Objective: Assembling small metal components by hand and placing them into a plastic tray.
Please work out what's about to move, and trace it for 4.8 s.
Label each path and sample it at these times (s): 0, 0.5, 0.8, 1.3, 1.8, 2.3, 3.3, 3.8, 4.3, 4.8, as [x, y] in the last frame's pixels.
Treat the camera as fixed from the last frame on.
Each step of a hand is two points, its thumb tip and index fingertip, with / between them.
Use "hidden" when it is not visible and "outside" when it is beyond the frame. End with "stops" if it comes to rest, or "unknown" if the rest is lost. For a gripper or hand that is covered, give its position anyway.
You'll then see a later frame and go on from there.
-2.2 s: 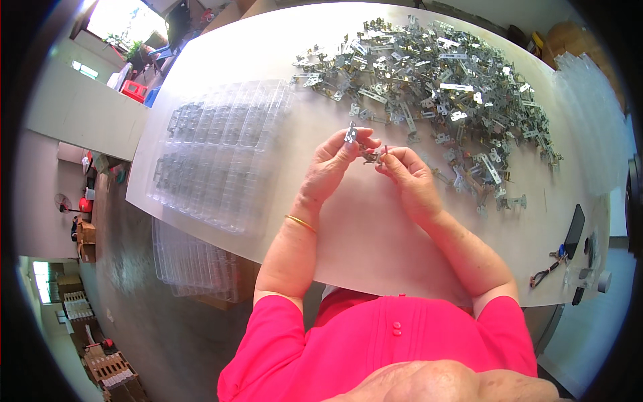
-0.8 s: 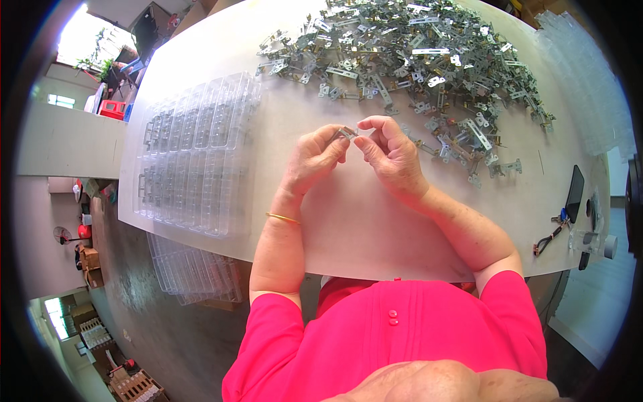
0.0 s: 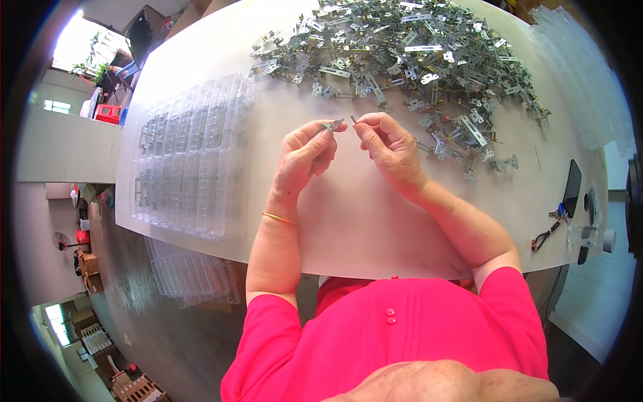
metal hinge bracket: [333, 126] [335, 127] [343, 136] [346, 148] [341, 135] [351, 131] [339, 119] [365, 134] [329, 123] [163, 106]
thin metal pin tool: [354, 121] [349, 124] [347, 128] [348, 138] [348, 130] [362, 111] [357, 116] [371, 109] [354, 134] [340, 156]
left hand: [327, 129]/[343, 127] [330, 130]/[343, 131] [344, 139]/[349, 139] [354, 154]/[355, 153] [347, 141]/[342, 147] [344, 147]/[354, 129] [342, 140]/[340, 115] [363, 149]/[354, 137] [335, 124]/[329, 119] [164, 124]/[165, 124]
right hand: [361, 129]/[358, 126] [357, 133]/[356, 131] [360, 131]/[356, 130] [356, 135]/[351, 136] [354, 135]/[352, 131] [367, 118]/[363, 116] [366, 127]/[365, 121] [378, 116]/[372, 112] [364, 141]/[360, 137] [350, 156]/[349, 152]

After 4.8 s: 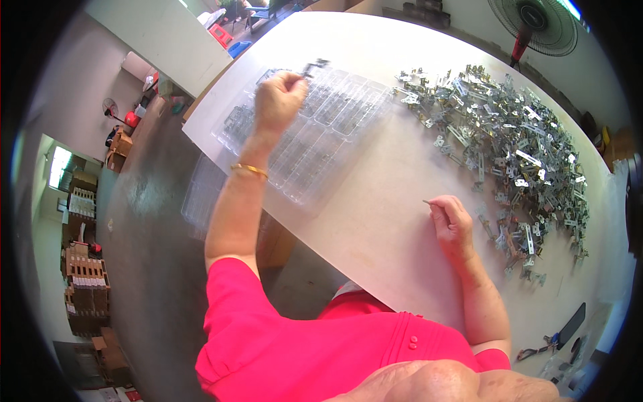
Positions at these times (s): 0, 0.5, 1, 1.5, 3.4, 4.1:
metal hinge bracket: [312, 68] [295, 79] [292, 78] hidden hidden hidden
thin metal pin tool: [427, 202] [426, 204] [424, 205] [420, 198] [412, 195] [413, 258]
left hand: [305, 82]/[304, 83] [291, 83]/[285, 84] [294, 80]/[289, 80] [181, 395]/[112, 352] unknown
right hand: [434, 207]/[435, 204] [433, 209]/[435, 206] [432, 210]/[434, 207] [428, 203]/[428, 199] [417, 201]/[417, 199] [422, 266]/[422, 262]

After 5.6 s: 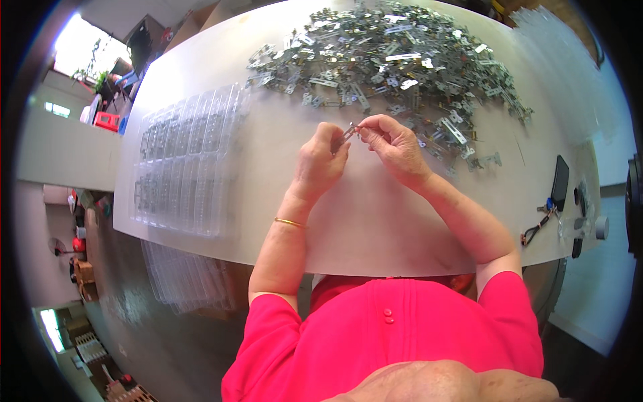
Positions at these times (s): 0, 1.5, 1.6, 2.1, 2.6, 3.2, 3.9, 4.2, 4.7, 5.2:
thin metal pin tool: [356, 127] [351, 123] [352, 122] [355, 125] [365, 114] [352, 120] [349, 124] [356, 128] [361, 122] [371, 109]
metal hinge bracket: [345, 135] [339, 125] [342, 126] [349, 131] [345, 126] [333, 121] [346, 128] [351, 133] [348, 131] [345, 120]
left hand: [347, 143]/[337, 133] [332, 136]/[330, 121] [333, 138]/[333, 123] [338, 142]/[342, 125] [338, 138]/[336, 124] [330, 134]/[328, 121] [336, 143]/[337, 127] [339, 146]/[342, 131] [338, 143]/[340, 135] [309, 127]/[327, 115]
right hand: [362, 132]/[361, 129] [357, 131]/[355, 121] [357, 131]/[355, 122] [360, 129]/[358, 127] [368, 120]/[367, 117] [360, 127]/[357, 125] [363, 128]/[351, 127] [366, 127]/[355, 128] [366, 124]/[363, 124] [375, 114]/[368, 114]

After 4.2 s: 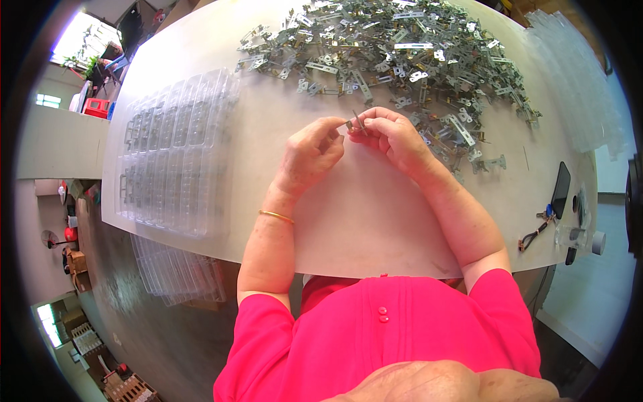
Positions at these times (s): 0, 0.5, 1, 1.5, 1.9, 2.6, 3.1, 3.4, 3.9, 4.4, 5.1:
thin metal pin tool: [357, 119] [363, 113] [374, 100] [357, 111] [342, 122] [342, 126] [357, 111] [346, 116] [346, 118] [344, 120] [354, 115]
metal hinge bracket: [351, 125] [348, 123] [345, 111] [322, 125] [329, 120] [336, 127] [337, 125] [329, 118] [331, 121] [340, 127] [354, 144]
left hand: [337, 138]/[341, 122] [336, 135]/[339, 125] [305, 117]/[325, 104] [318, 117]/[331, 117] [328, 123]/[337, 128] [338, 130]/[335, 131] [337, 128]/[340, 133] [325, 120]/[335, 128] [328, 122]/[338, 130] [333, 127]/[340, 133] [347, 150]/[344, 147]
right hand: [367, 119]/[356, 119] [369, 117]/[365, 116] [378, 105]/[371, 105] [363, 117]/[357, 116] [351, 131]/[347, 128] [350, 133]/[348, 124] [361, 121]/[361, 117] [353, 125]/[350, 123] [352, 126]/[350, 123] [357, 126]/[350, 121] [355, 124]/[352, 118]

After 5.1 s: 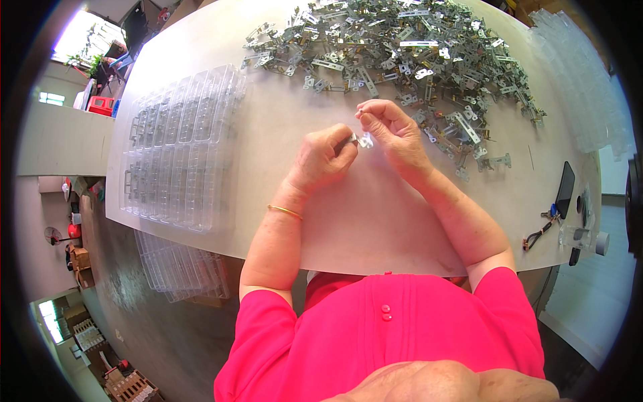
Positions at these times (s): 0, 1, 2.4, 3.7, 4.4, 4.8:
thin metal pin tool: [360, 112] [368, 103] [374, 103] [356, 117] stops
metal hinge bracket: [360, 141] [344, 113] [366, 119] [157, 156] [162, 168] [146, 177]
left hand: [353, 146]/[350, 144] [346, 129]/[347, 116] [359, 137]/[362, 131] [156, 159]/[153, 159] [163, 173]/[160, 177] [144, 182]/[146, 175]
right hand: [361, 120]/[358, 115] [374, 111]/[372, 105] [380, 111]/[374, 105] [363, 122]/[362, 122] stops

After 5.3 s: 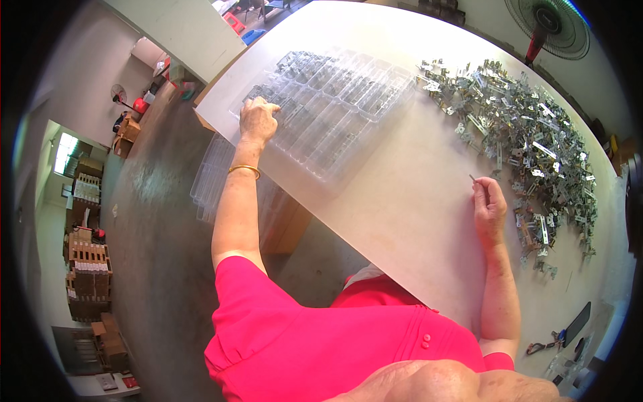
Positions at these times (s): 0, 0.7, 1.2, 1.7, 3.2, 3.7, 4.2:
thin metal pin tool: [472, 178] [472, 178] [471, 178] [470, 178] [435, 229] stops
left hand: [268, 114]/[278, 109] [263, 113]/[266, 104] [288, 113]/[278, 98] [289, 107]/[280, 94] [515, 221]/[519, 221] [511, 220]/[514, 226] [536, 229]/[533, 221]
right hand: [476, 185]/[476, 185] [476, 184]/[475, 185] [476, 184]/[476, 184] [475, 186]/[476, 184] [443, 233]/[442, 227] [444, 234]/[445, 231] [444, 237]/[445, 236]

